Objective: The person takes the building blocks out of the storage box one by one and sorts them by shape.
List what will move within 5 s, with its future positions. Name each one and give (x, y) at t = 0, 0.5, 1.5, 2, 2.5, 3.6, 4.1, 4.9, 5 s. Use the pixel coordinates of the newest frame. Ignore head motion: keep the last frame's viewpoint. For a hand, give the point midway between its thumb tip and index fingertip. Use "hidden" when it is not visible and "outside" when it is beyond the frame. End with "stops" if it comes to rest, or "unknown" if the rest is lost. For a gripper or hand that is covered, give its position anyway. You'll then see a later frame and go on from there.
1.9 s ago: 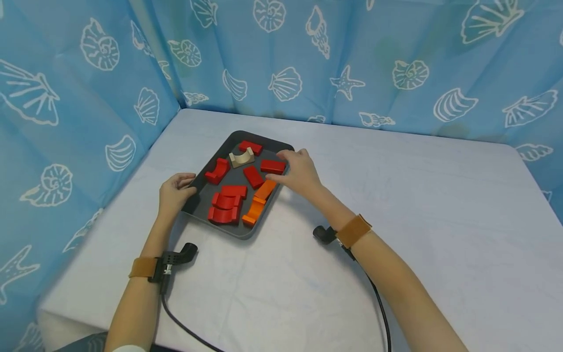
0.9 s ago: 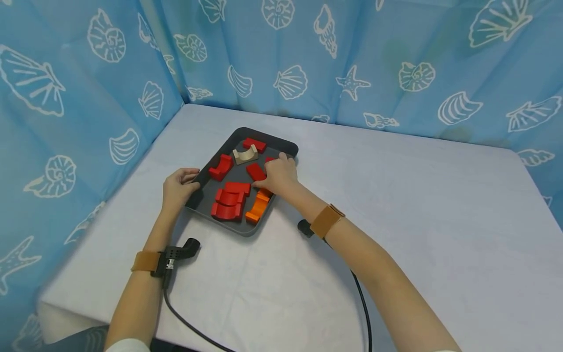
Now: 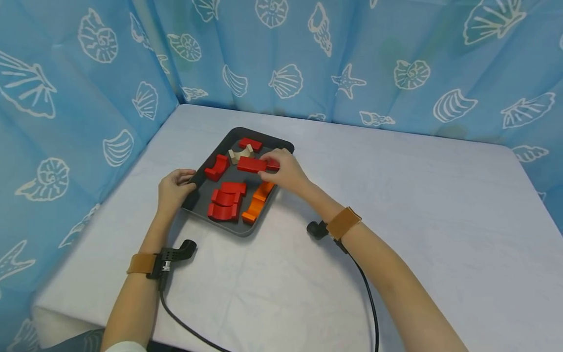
red rectangular block: (252, 165) (283, 159) (330, 168) (332, 174) stops
right hand: (265, 166) (295, 162) (340, 169) (343, 173) (343, 175) (343, 168) (329, 155) (275, 162) (268, 165)

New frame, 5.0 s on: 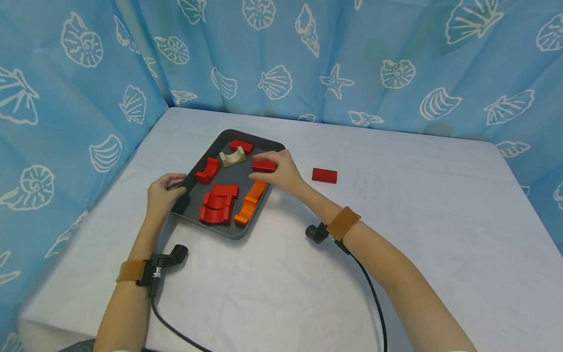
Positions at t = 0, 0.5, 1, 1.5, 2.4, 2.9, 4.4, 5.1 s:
red rectangular block: (225, 190) (225, 190) (225, 190) (225, 190) (229, 179) (242, 171) (308, 181) (322, 186)
right hand: (258, 167) (243, 181) (241, 187) (239, 189) (244, 178) (257, 169) (319, 180) (333, 186)

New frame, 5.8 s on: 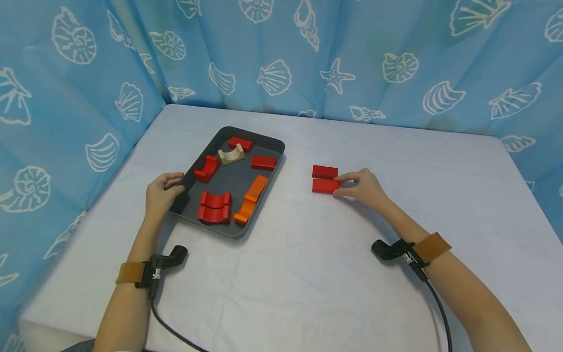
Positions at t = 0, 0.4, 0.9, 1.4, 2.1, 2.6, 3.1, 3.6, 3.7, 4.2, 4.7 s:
right hand: (337, 185) (337, 185) (334, 185) (335, 183) (336, 182) (336, 177) (312, 160) (279, 156) (275, 157) (273, 162) (274, 164)

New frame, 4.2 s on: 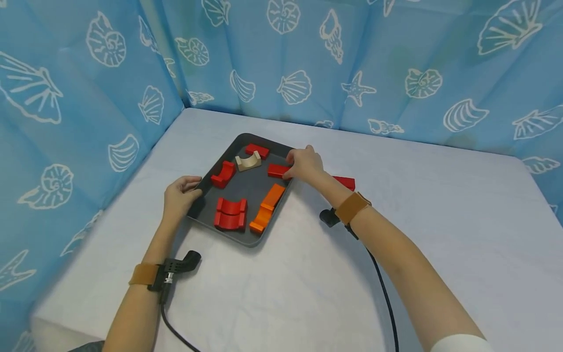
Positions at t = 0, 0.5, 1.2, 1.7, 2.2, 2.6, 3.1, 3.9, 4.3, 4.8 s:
red rectangular block: (280, 171) (279, 171) (284, 162) (302, 158) (319, 169) (334, 185) (342, 201) stops
right hand: (289, 170) (291, 172) (294, 165) (312, 163) (329, 172) (344, 187) (351, 201) stops

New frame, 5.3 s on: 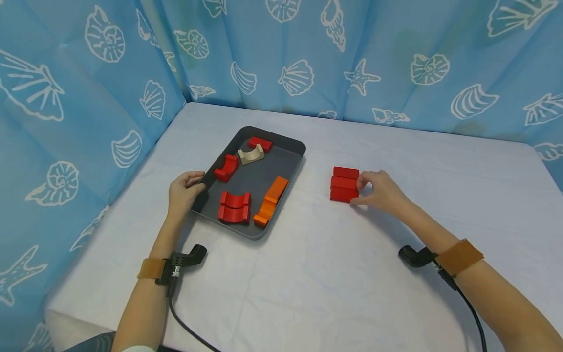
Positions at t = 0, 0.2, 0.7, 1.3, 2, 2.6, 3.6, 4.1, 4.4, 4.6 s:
right hand: (357, 195) (357, 189) (349, 159) (306, 142) (288, 143) (279, 142) (272, 152) (275, 150) (276, 145) (277, 145)

